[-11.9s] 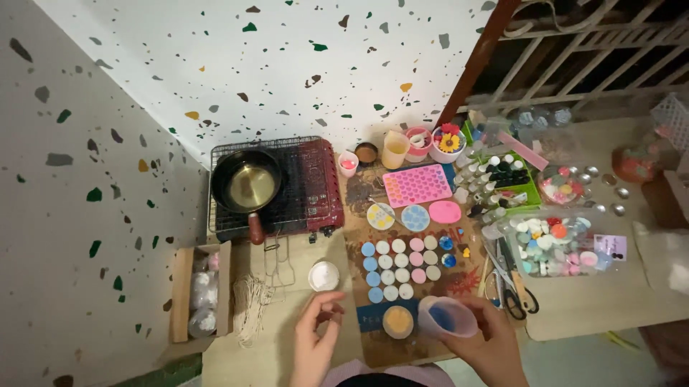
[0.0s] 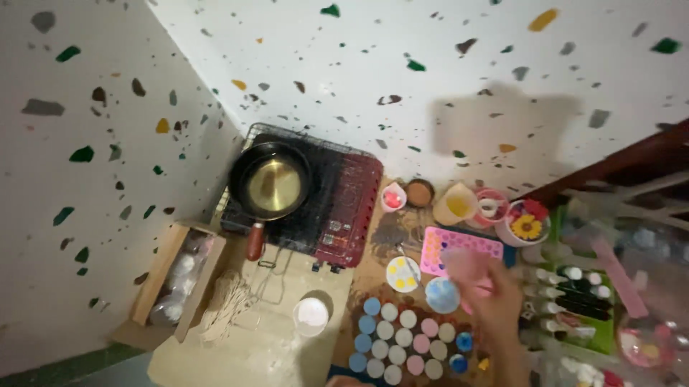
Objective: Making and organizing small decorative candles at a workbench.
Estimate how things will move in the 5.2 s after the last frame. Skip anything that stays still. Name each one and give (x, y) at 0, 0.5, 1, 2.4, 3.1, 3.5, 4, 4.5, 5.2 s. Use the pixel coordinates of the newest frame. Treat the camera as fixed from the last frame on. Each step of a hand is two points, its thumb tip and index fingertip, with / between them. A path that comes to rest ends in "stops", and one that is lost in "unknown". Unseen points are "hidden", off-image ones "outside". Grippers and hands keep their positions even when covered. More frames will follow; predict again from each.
translucent plastic pouring cup: (467, 270) (396, 315) (299, 328) (301, 318) stops
right hand: (458, 284)/(469, 258) (386, 334)/(417, 302) (292, 342)/(312, 312) outside outside outside outside/(465, 375) (463, 370)/(460, 353) (460, 325)/(463, 318)

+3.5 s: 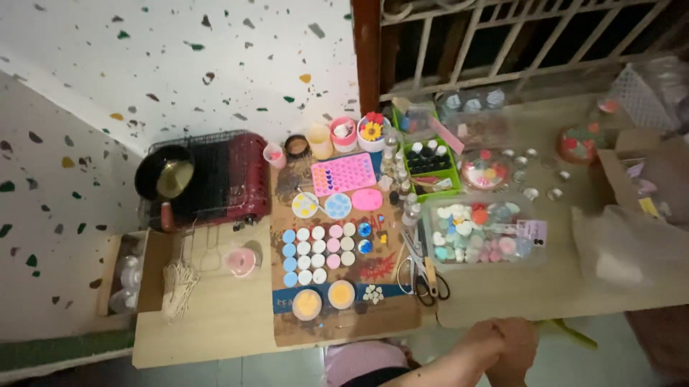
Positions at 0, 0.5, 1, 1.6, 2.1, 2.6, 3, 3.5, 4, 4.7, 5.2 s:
small yellow wax pieces: (383, 241) (383, 241) hidden hidden (360, 214) stops
right hand: (495, 327)/(497, 330) (375, 270)/(377, 247) (380, 248)/(374, 238) (357, 214)/(359, 209) (371, 219)/(367, 217) (385, 227)/(388, 220) (382, 226)/(386, 221) (304, 296)/(302, 291) (413, 263)/(406, 232) (542, 210)/(548, 210) (555, 202)/(555, 197)

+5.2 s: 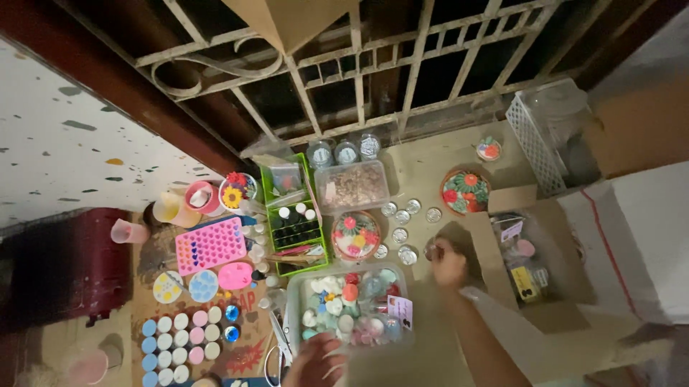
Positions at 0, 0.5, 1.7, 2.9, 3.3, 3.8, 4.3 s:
empty aluminium tealight cup: hidden (378, 286) (339, 297) outside outside (238, 313) (228, 298)
empty aluminium tealight cup: hidden (379, 310) (299, 370) outside outside outside outside
left hand: (308, 348)/(326, 335) (367, 271)/(390, 270) (301, 333)/(314, 322) outside outside outside (143, 375)/(170, 367)
right hand: (433, 252)/(435, 245) (391, 292)/(389, 283) (348, 293)/(335, 282) outside outside (236, 326)/(244, 301) (205, 360)/(212, 359)

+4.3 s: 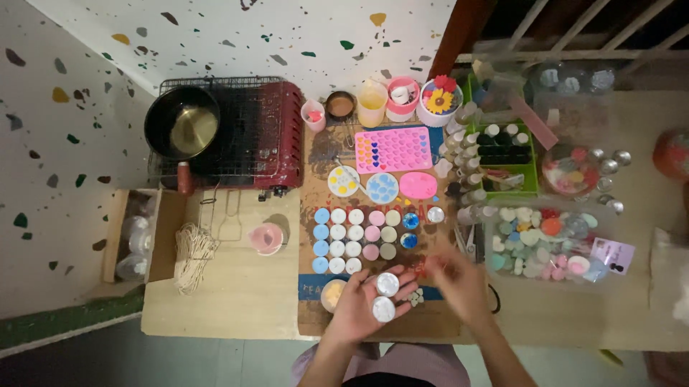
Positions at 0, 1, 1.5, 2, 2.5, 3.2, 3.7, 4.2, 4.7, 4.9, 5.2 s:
empty aluminium tealight cup: (388, 284) (435, 231) stops
empty aluminium tealight cup: (383, 310) (401, 299) (413, 283) (420, 285) (431, 251) hidden hidden hidden (429, 253) stops
left hand: (367, 267)/(401, 265) (387, 286)/(406, 291) (387, 268)/(414, 277) (400, 268)/(421, 279) (395, 276)/(414, 283) (366, 293)/(390, 297) (366, 291)/(389, 296) (363, 294)/(382, 299) (366, 298)/(388, 299) (368, 300)/(389, 299) (354, 308)/(374, 305)
right hand: (431, 267)/(437, 269) (439, 233)/(439, 220) (436, 243)/(435, 218) (420, 295)/(417, 271) (437, 248)/(442, 241) (421, 234)/(437, 225) (424, 235)/(436, 227) (424, 238)/(435, 223) (432, 240)/(439, 226) (444, 243)/(443, 239) (431, 264)/(432, 253)

